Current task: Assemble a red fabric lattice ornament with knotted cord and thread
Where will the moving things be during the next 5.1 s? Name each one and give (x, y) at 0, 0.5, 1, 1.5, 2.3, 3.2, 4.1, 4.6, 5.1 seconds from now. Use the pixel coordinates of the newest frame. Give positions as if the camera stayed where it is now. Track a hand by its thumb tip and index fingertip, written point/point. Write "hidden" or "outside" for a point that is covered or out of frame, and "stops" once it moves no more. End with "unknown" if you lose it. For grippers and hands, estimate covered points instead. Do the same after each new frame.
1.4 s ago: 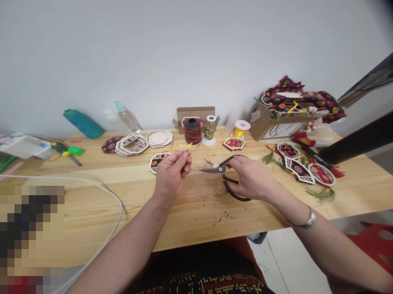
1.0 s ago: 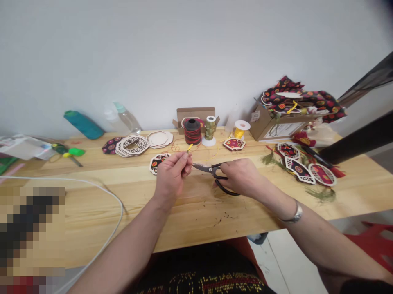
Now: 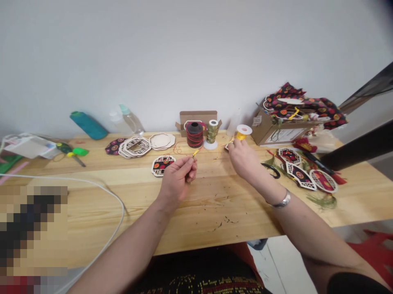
yellow knotted cord with green tassel: (195, 154) (194, 159) (201, 171) (211, 178) (206, 166) stops
left hand: (197, 159)/(196, 161) (198, 159)/(197, 162) (206, 171)/(207, 172) (215, 184)/(213, 188) (209, 168)/(205, 174) (204, 165)/(204, 167) (206, 166)/(203, 171) (206, 166)/(206, 169) (204, 167)/(206, 174)
right hand: (232, 155)/(225, 154) (201, 173)/(200, 178) (204, 173)/(199, 178) (207, 178)/(209, 178) (205, 166)/(207, 168) (205, 169)/(202, 171) (207, 168)/(202, 171) (207, 167)/(209, 173) (208, 167)/(208, 172)

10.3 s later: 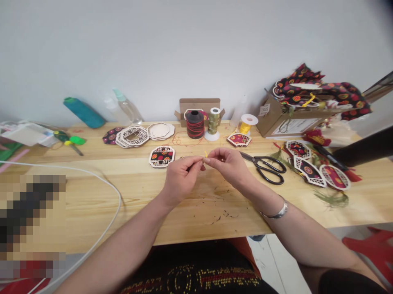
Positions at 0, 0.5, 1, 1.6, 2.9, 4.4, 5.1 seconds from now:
right hand: (202, 158)/(208, 159) (205, 157)/(203, 159) (209, 159)/(204, 164) (203, 167)/(198, 173) (207, 159)/(203, 162) (207, 160)/(207, 166) (203, 157)/(203, 160)

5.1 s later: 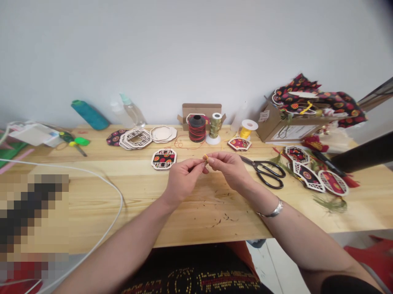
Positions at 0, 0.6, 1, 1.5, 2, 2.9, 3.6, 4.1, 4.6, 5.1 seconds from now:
left hand: (205, 164)/(209, 169) (209, 164)/(210, 171) (211, 166)/(208, 170) (209, 164)/(207, 168) (207, 163)/(207, 166) (201, 159)/(204, 160) (198, 157)/(200, 161) (200, 159)/(202, 162) (200, 162)/(202, 165) (199, 158)/(201, 159)
right hand: (206, 159)/(205, 163) (207, 158)/(210, 165) (206, 159)/(208, 165) (208, 158)/(209, 164) (209, 154)/(209, 162) (203, 165)/(201, 170) (204, 165)/(203, 173) (210, 166)/(205, 168) (213, 173)/(205, 174) (208, 167)/(206, 169)

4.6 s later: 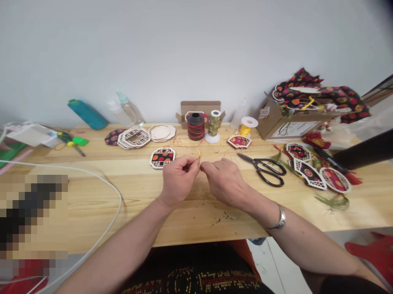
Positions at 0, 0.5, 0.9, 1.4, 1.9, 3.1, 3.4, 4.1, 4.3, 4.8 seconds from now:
yellow knotted cord with green tassel: (200, 157) (199, 156) (200, 155) (203, 157) (207, 163) (209, 165) (209, 163) (209, 163) (209, 162) (206, 164)
left hand: (198, 161)/(201, 164) (198, 156)/(199, 158) (201, 156)/(201, 160) (203, 158)/(203, 163) (208, 165)/(207, 171) (202, 158)/(204, 150) (211, 166)/(212, 164) (210, 164)/(210, 172) (211, 165)/(211, 172) (208, 166)/(208, 175)
right hand: (212, 172)/(204, 173) (207, 165)/(205, 167) (205, 171)/(202, 173) (213, 152)/(213, 165) (207, 160)/(208, 162) (207, 156)/(213, 163) (203, 160)/(210, 166) (207, 158)/(211, 162) (209, 157)/(211, 162) (209, 159)/(211, 168)

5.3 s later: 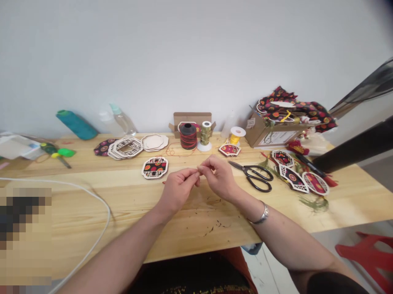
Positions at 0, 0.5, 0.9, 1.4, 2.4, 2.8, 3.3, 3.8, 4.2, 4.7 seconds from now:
yellow knotted cord with green tassel: (199, 170) (197, 167) (197, 170) (197, 168) (194, 170) (192, 169) (176, 158) (175, 157) (176, 157) (191, 170)
red fan-shaped lattice ornament: (230, 149) (230, 149) (230, 149) (230, 149) (227, 150) (228, 149) (221, 150) (195, 183) stops
left hand: (201, 174)/(200, 183) (198, 171)/(199, 177) (199, 173)/(200, 180) (196, 171)/(197, 176) (196, 169)/(194, 176) (194, 168)/(193, 175) (179, 159)/(180, 161) (179, 158)/(179, 160) (179, 159)/(180, 161) (189, 169)/(194, 171)
right hand: (200, 166)/(202, 173) (198, 163)/(197, 166) (196, 170)/(200, 172) (199, 165)/(201, 164) (223, 153)/(237, 140) (225, 154)/(238, 141) (217, 159)/(236, 131) (194, 190)/(205, 167) (192, 193)/(206, 167) (210, 169)/(207, 173)

